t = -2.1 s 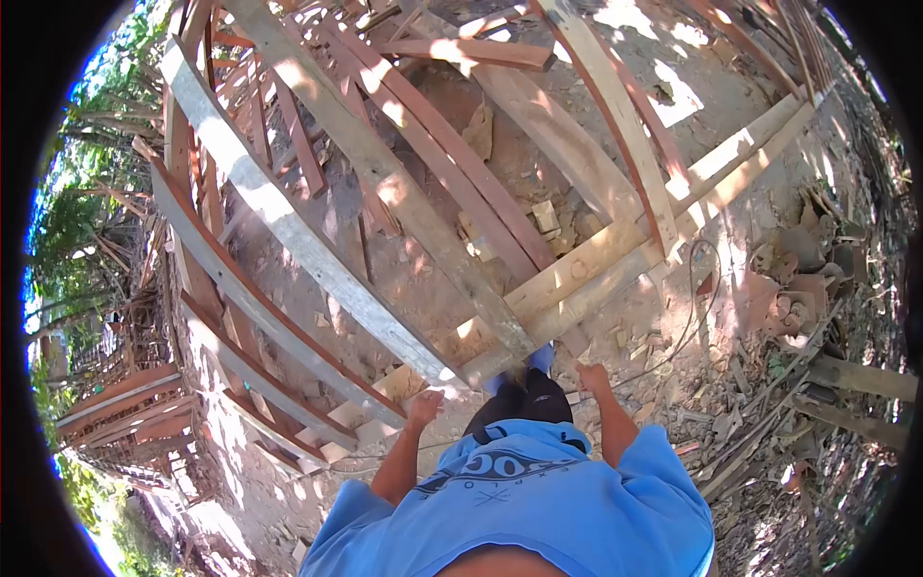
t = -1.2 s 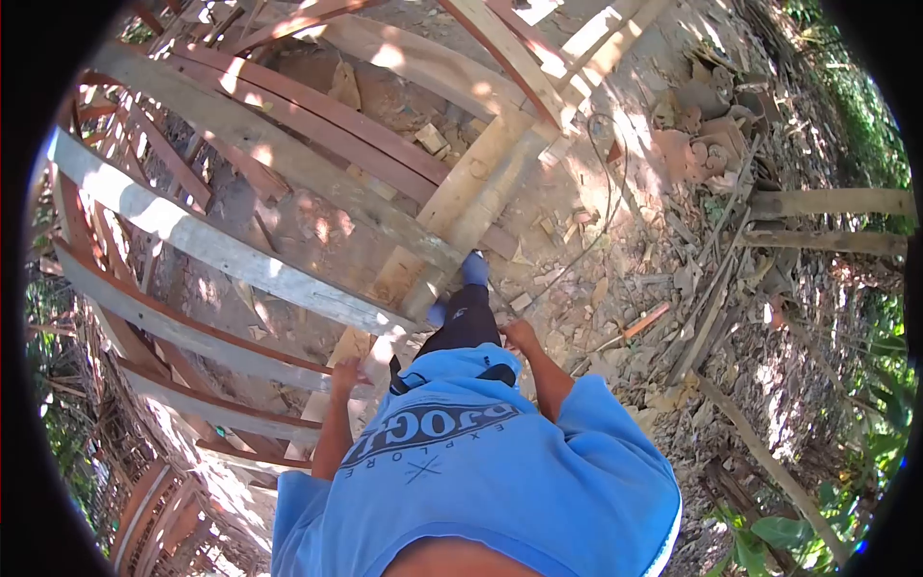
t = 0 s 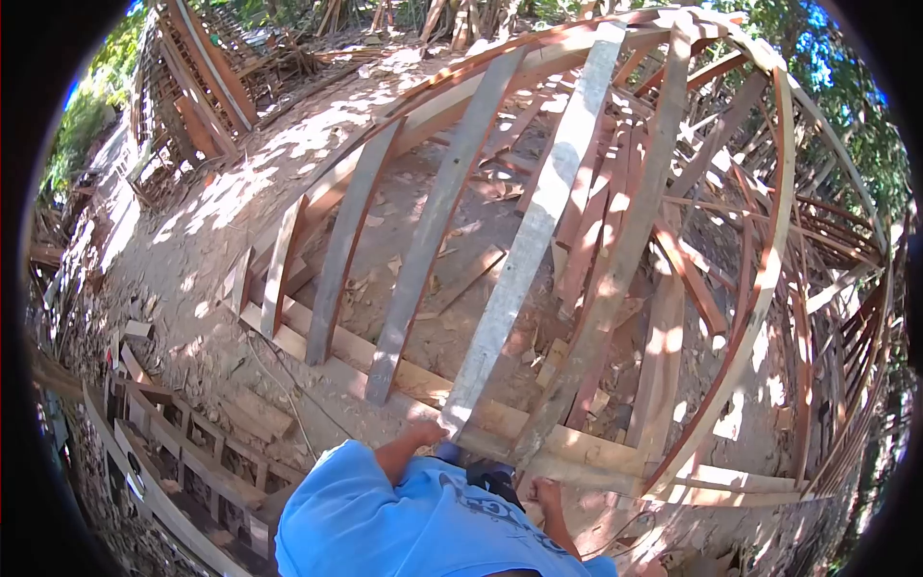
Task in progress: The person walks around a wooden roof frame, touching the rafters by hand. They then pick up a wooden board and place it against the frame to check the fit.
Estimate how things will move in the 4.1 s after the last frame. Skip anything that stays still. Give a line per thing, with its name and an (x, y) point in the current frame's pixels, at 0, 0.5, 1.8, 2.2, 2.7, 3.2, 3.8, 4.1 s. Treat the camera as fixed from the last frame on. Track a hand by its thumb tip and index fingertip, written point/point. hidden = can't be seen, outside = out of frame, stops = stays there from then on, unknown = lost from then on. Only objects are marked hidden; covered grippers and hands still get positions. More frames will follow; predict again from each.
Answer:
left hand: (446, 435)/(442, 433) (438, 432)/(435, 428) (431, 471)/(427, 467) (376, 479)/(374, 482) (268, 489)/(282, 504) (216, 423)/(227, 435) (172, 368)/(177, 373) (157, 341)/(161, 349)
right hand: (534, 479)/(531, 486) (528, 504)/(524, 513) (558, 465)/(558, 473) (486, 448)/(490, 455) (348, 428)/(356, 435) (290, 356)/(298, 357) (199, 285)/(202, 291) (177, 277)/(182, 283)

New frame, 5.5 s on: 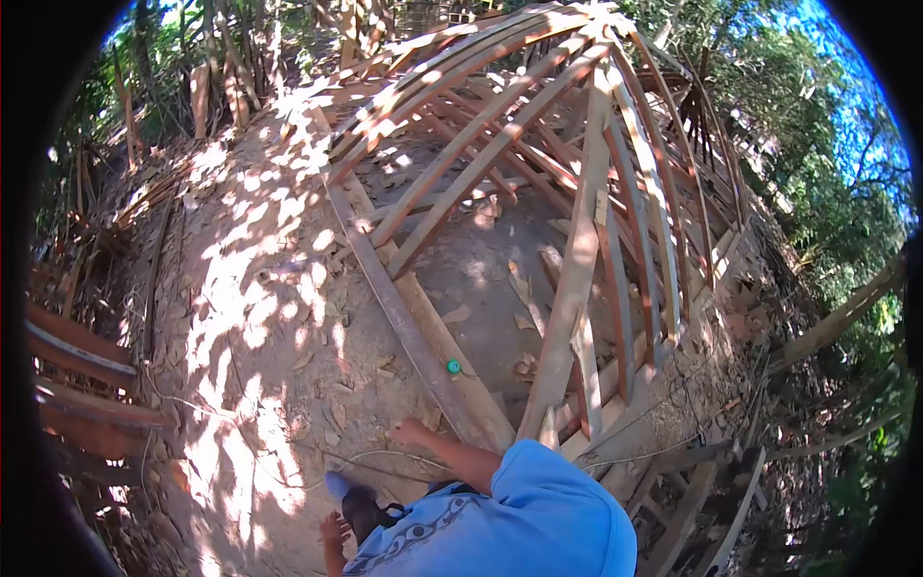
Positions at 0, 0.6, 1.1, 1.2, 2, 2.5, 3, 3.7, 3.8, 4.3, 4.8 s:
long wooden board: (486, 156) (486, 156) (486, 156) (486, 156) (486, 156) (486, 156) (486, 156) (486, 156) (486, 156) (486, 156) (538, 110)
left hand: (334, 513)/(339, 516) (242, 391)/(244, 398) (277, 370)/(277, 375) (284, 349)/(284, 352) (332, 281)/(329, 289) (355, 228)/(355, 235) (396, 239)/(397, 239) (448, 210)/(443, 212) (435, 222)/(432, 230) (454, 187)/(453, 192) (477, 139)/(474, 151)
right hand: (390, 434)/(398, 438) (372, 446)/(377, 445) (380, 359)/(388, 366) (400, 338)/(404, 347) (417, 316)/(418, 324) (454, 281)/(451, 290) (516, 240)/(514, 245) (529, 220)/(527, 225) (530, 212)/(528, 217) (532, 144)/(530, 150) (551, 94)/(552, 102)

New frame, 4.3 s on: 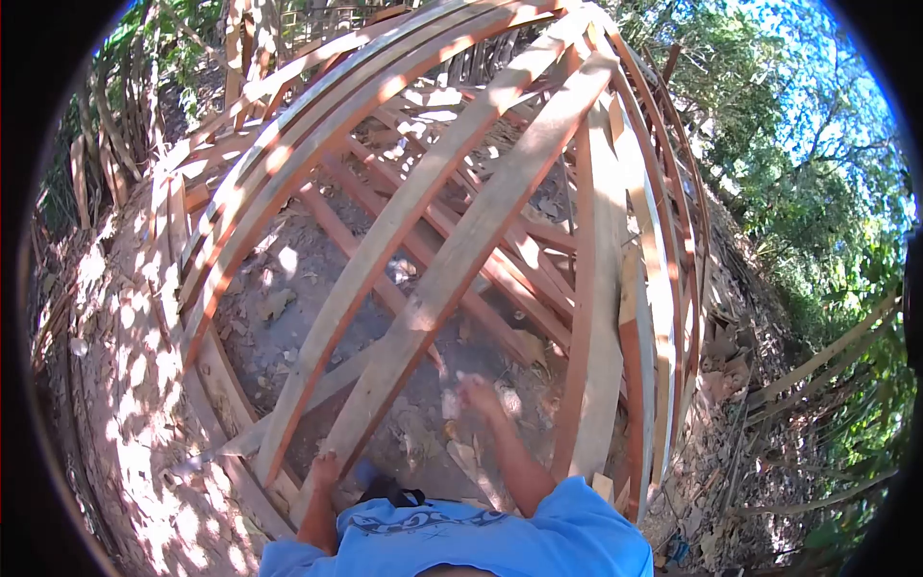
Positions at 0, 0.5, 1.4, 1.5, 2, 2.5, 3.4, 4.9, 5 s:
long wooden board: (454, 270) (464, 237) (501, 200) (508, 195) (515, 201) (536, 220) (503, 195) (489, 217) (489, 219)
left hand: (334, 451)/(335, 456) (345, 376)/(346, 390) (361, 350)/(364, 366) (364, 348)/(366, 364) (359, 359)/(363, 381) (368, 371)/(373, 390) (363, 345)/(360, 357) stops
right hand: (461, 378)/(459, 384) (501, 233)/(501, 237) (525, 213)/(496, 202) (530, 211)/(500, 197) (543, 216)/(509, 201) (568, 230)/(531, 212) (525, 210)/(492, 198) (626, 136)/(632, 141) (626, 135)/(632, 140)

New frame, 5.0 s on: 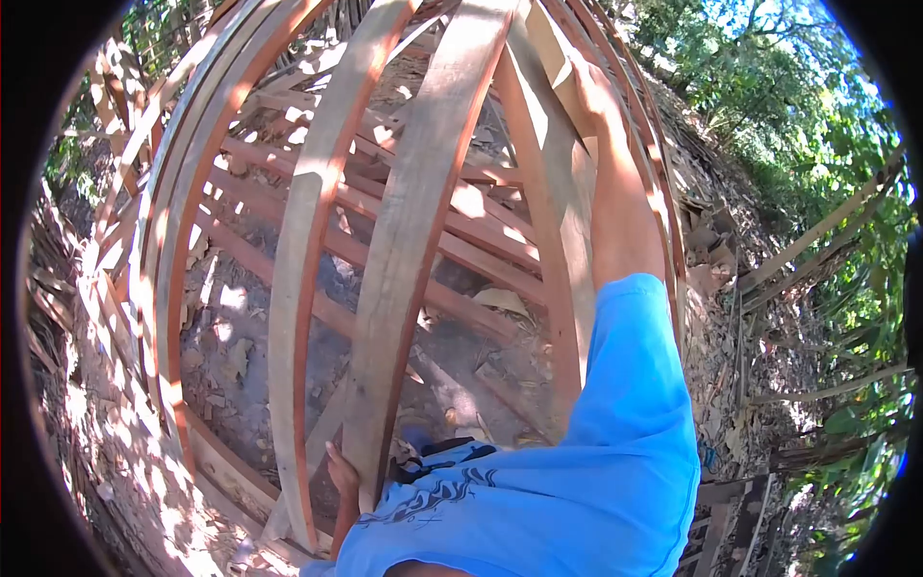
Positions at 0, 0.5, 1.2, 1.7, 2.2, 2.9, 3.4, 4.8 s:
long wooden board: (407, 231) (409, 229) (407, 216) (410, 202) (405, 212) (404, 217) (407, 207) (409, 206)
right hand: (576, 61)/(583, 63) (574, 55)/(579, 52) (566, 68)/(579, 57) (571, 64)/(583, 57) (576, 66)/(581, 57) (577, 64)/(580, 55) (572, 66)/(580, 56) (408, 249)/(414, 243)

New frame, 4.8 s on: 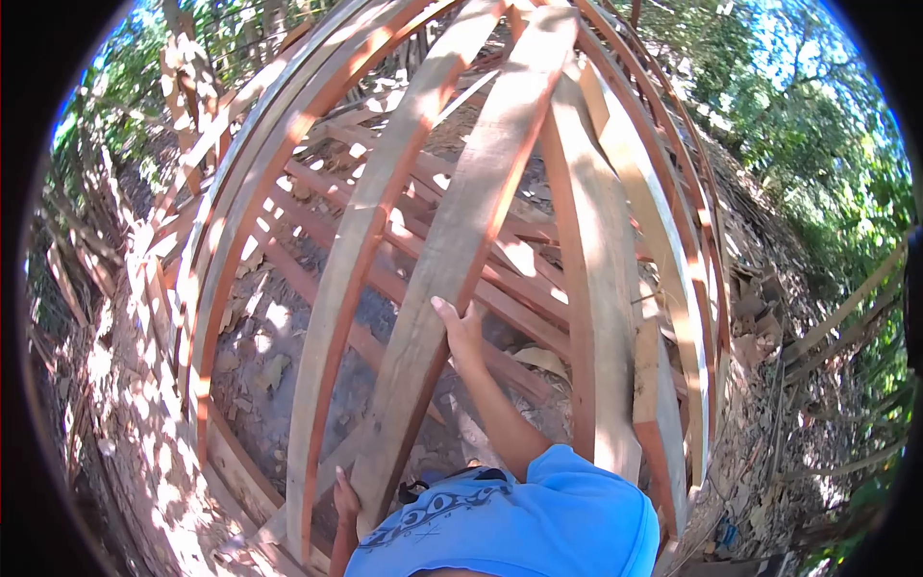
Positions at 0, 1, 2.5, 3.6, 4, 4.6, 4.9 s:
long wooden board: (450, 260) (378, 437) (353, 504) outside outside (341, 570) outside
left hand: (339, 470)/(348, 475) (328, 478)/(349, 492) (314, 538)/(307, 539) outside outside outside outside
right hand: (438, 302)/(448, 296) (450, 300)/(419, 281) (255, 422)/(259, 399) (334, 572)/(329, 549) (335, 571)/(331, 548) (331, 569)/(324, 551) (328, 542)/(315, 526)

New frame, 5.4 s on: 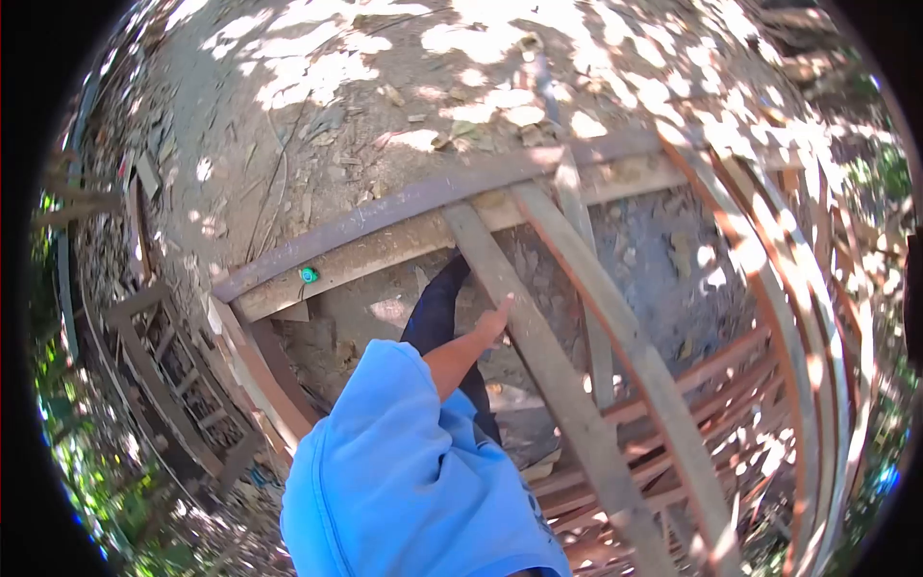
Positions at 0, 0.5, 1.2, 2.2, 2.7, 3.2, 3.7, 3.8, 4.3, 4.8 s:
long wooden board: (581, 418) (600, 466) (584, 507) (545, 511) (545, 515) outside outside outside outside outside
left hand: (509, 295)/(501, 316) (537, 346)/(531, 361) (519, 369)/(526, 385) (487, 338)/(488, 354) (486, 337)/(480, 348) (519, 359)/(515, 368) (529, 363)/(519, 368) (528, 362)/(518, 367) (516, 353)/(507, 359) (492, 338)/(489, 348)
right hand: (628, 512)/(633, 518) (646, 560)/(648, 548) outside outside outside outside outside outside outside outside

